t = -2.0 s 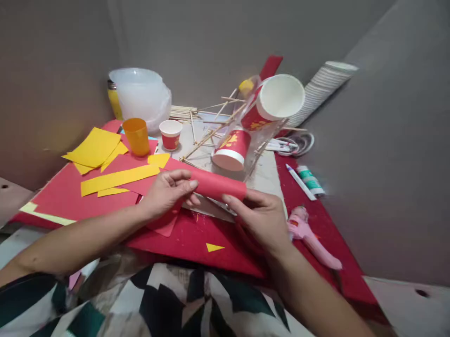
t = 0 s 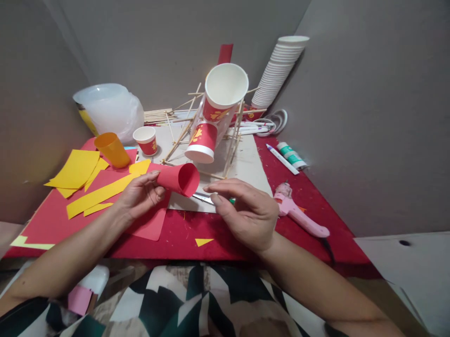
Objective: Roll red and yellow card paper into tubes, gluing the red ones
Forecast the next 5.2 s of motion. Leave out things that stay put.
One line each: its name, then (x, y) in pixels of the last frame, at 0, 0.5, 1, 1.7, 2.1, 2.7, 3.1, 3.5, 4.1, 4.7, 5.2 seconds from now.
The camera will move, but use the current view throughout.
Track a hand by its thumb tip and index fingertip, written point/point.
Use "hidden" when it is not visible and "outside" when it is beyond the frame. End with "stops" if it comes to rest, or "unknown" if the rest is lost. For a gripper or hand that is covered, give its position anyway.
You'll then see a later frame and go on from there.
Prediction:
red card paper strip: (176, 178) (184, 178) (187, 181) (187, 179) (189, 180) (189, 181) (190, 181) (192, 183) (190, 185) (191, 186) (184, 188)
left hand: (161, 175)/(158, 173) (167, 177)/(164, 177) (172, 179)/(167, 180) (170, 178)/(168, 177) (171, 179)/(168, 180) (174, 181)/(170, 181) (175, 183)/(170, 182) (176, 187)/(169, 187) (178, 189)/(170, 193) (176, 188)/(172, 192) (169, 186)/(159, 191)
right hand: (212, 197)/(206, 192) (204, 193)/(193, 192) (203, 190)/(194, 190) (197, 196)/(197, 188) (197, 192)/(199, 196) (202, 189)/(199, 191) (201, 192)/(199, 192) (206, 189)/(206, 193) (202, 186)/(204, 188) (202, 185)/(206, 188) (225, 176)/(226, 159)

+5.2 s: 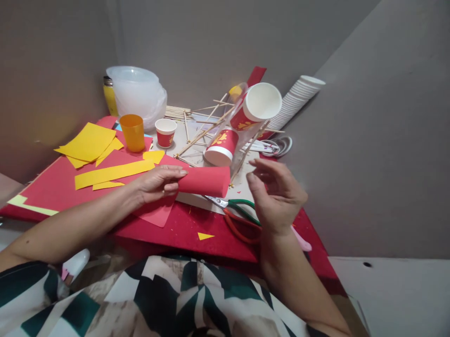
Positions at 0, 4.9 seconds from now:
left hand: (190, 175)/(179, 178) (212, 187)/(206, 187)
right hand: (248, 176)/(254, 161) (238, 184)/(235, 199)

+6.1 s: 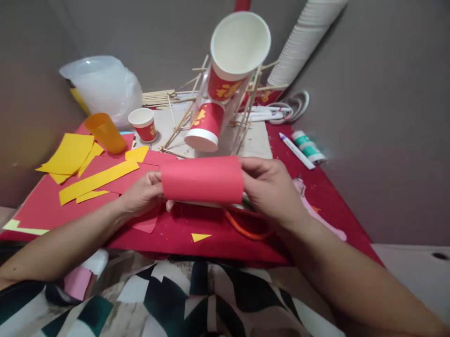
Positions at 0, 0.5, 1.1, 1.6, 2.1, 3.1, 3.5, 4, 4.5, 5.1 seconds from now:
red card paper strip: (202, 181) (216, 172) (203, 177) (213, 167) (218, 165) (202, 176) (209, 173) (201, 170) (194, 171) (193, 171)
right hand: (220, 173)/(224, 185) (211, 171)/(216, 172) (212, 177)/(220, 178) (211, 172)/(220, 175) (218, 167)/(223, 167) unknown

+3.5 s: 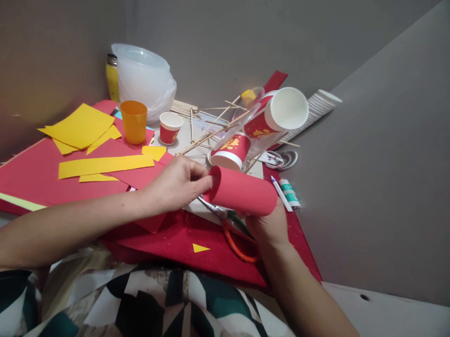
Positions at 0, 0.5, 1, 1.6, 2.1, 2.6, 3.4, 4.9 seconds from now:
red card paper strip: (242, 191) (229, 186) (226, 185) (229, 185) (252, 191) (223, 184) (237, 188) (219, 198)
left hand: (212, 182)/(201, 198) (217, 191)/(209, 193) (219, 189)/(207, 190) (227, 184)/(220, 176) unknown
right hand: (244, 188)/(243, 186) (243, 190)/(243, 205) (259, 194)/(258, 214) (264, 189)/(257, 215) (273, 194)/(260, 215) (248, 196)/(248, 210) (263, 185)/(262, 178) (239, 195)/(242, 183)

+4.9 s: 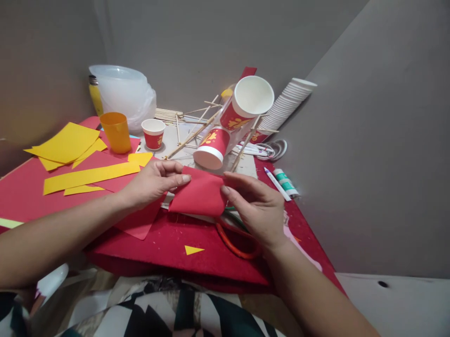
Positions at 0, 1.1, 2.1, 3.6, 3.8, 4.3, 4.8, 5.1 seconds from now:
red card paper strip: (200, 194) (204, 199) (207, 215) (198, 214) (198, 214) (204, 204) stops
left hand: (198, 181)/(186, 177) (198, 176)/(189, 181) (206, 205)/(191, 209) (198, 193)/(188, 191) (203, 195)/(190, 194) (197, 186)/(193, 167) (199, 198)/(196, 179) (200, 198)/(195, 180)
right hand: (221, 189)/(221, 176) (219, 188)/(218, 194) (213, 194)/(208, 192) (232, 197)/(222, 179) (210, 205)/(205, 181) (216, 199)/(209, 177) (215, 202)/(208, 179) (214, 202)/(208, 182)

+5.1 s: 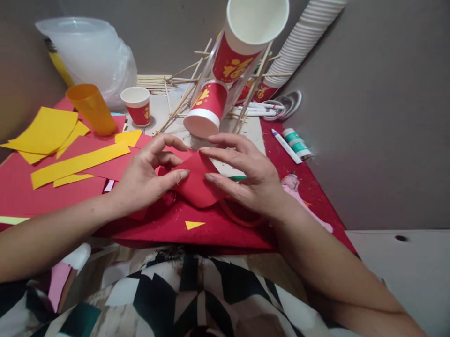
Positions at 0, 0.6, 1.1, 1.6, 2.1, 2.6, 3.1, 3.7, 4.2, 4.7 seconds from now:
red card paper strip: (198, 182) (196, 183) (196, 187) (196, 191) (196, 194) (187, 190) (189, 196) (186, 195) (191, 228) (184, 210)
left hand: (191, 174)/(183, 154) (189, 175)/(195, 162) (190, 174)/(190, 176) (188, 178)/(191, 181) (191, 179)/(186, 187) (161, 147)/(138, 159) (161, 174)/(151, 174) (172, 174)/(166, 177) (189, 165)/(189, 165) (189, 169)/(185, 170)
right hand: (208, 176)/(198, 155) (204, 176)/(197, 163) (202, 177)/(197, 171) (199, 178)/(198, 181) (199, 179)/(203, 185) (206, 174)/(211, 183) (202, 180)/(213, 189) (194, 194)/(202, 200) (195, 175)/(190, 171) (200, 169)/(194, 162)

